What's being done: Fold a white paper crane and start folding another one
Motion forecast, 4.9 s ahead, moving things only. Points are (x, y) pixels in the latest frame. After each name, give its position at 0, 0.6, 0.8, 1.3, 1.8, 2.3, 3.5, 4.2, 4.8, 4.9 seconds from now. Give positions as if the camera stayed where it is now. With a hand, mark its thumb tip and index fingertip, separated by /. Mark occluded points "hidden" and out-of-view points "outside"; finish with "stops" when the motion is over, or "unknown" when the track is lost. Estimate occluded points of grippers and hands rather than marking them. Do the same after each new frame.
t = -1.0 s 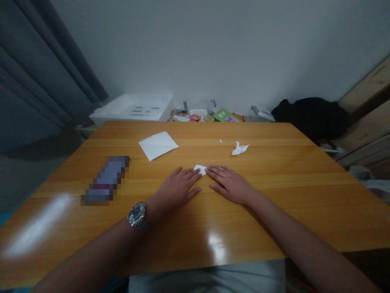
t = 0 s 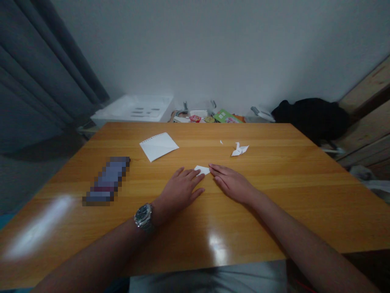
right hand: (216, 179)/(208, 170) (214, 180)/(208, 171) (214, 181)/(208, 171) (213, 184)/(206, 175) (212, 188)/(206, 181) (214, 180)/(208, 169) (212, 182)/(206, 171) stops

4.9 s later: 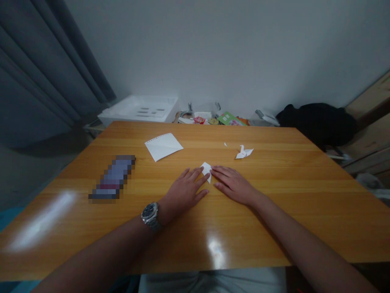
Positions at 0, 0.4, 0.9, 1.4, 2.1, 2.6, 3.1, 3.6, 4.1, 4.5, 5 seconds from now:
partly folded white origami paper: (207, 171) (207, 171) (207, 171) (206, 171) (207, 171) (208, 173) (210, 181) stops
left hand: (208, 191)/(210, 175) (207, 191)/(210, 176) (208, 192)/(210, 175) (208, 193)/(211, 176) (207, 191)/(209, 178) (208, 190)/(208, 177) (209, 186)/(210, 179) (206, 183)/(207, 176) (204, 181)/(205, 175) (206, 178)/(206, 174) (209, 179)/(207, 178)
right hand: (215, 185)/(209, 173) (215, 185)/(209, 173) (215, 186)/(208, 173) (215, 186)/(208, 173) (215, 185)/(209, 174) (216, 185)/(210, 177) (214, 182)/(211, 178) (210, 182)/(208, 174) (209, 181)/(208, 172) (211, 182)/(210, 170) (210, 179)/(210, 182)

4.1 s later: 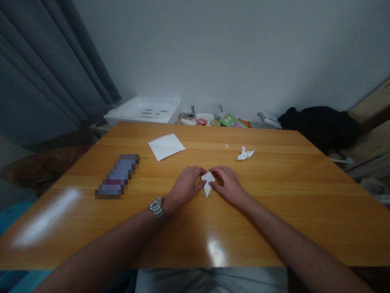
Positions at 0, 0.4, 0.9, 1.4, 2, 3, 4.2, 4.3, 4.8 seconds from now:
right hand: (211, 182)/(210, 172) (212, 182)/(211, 170) (211, 179)/(211, 182) (211, 179)/(213, 182) (211, 179)/(212, 179) (212, 178)/(213, 179) (215, 177)/(215, 178) (215, 177)/(215, 178) (212, 180)/(213, 181)

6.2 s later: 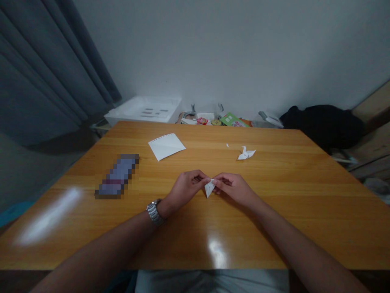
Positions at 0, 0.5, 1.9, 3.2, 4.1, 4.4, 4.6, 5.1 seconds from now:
left hand: (210, 180)/(209, 183) (210, 177)/(209, 181) (209, 177)/(207, 181) (208, 187)/(211, 181) stops

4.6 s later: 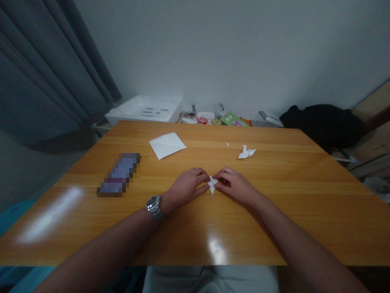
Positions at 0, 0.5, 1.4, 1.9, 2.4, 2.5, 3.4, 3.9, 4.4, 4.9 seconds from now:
left hand: (210, 187)/(210, 183) (210, 187)/(211, 180) (211, 188)/(213, 175) (210, 182)/(208, 180) (205, 184)/(210, 177) (205, 184)/(209, 177) (211, 192)/(213, 188) (211, 191)/(212, 190) (212, 188)/(213, 178) (206, 177)/(208, 179)
right hand: (216, 185)/(213, 181) (216, 184)/(217, 181) (216, 185)/(210, 177) (216, 185)/(214, 180) (218, 178)/(217, 182) (218, 179)/(217, 183) (216, 192)/(214, 189) (216, 193)/(215, 192) (213, 186)/(209, 181) (215, 179)/(213, 180)

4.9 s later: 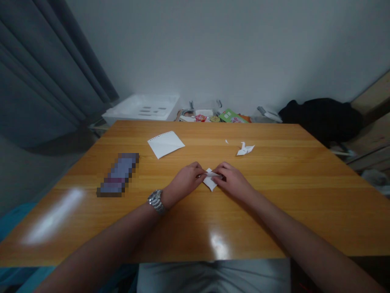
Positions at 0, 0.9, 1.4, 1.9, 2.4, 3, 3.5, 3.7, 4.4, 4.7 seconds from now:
partly folded white origami paper: (210, 180) (208, 168) (212, 173) (212, 176) (207, 177) (208, 179) (207, 179) (209, 177) (211, 179) (209, 180)
left hand: (205, 175)/(207, 177) (208, 162)/(209, 160) (205, 168)/(203, 169) (201, 172)/(202, 171) (205, 174)/(209, 170) (207, 172)/(209, 172) (205, 174)/(208, 173) (206, 175)/(210, 168) (211, 175)/(208, 170) (210, 172)/(208, 175)
right hand: (214, 177)/(213, 177) (213, 173)/(212, 164) (216, 172)/(211, 162) (215, 173)/(209, 165) (214, 176)/(207, 167) (212, 174)/(210, 171) (211, 175)/(208, 172) (215, 173)/(213, 171) stops

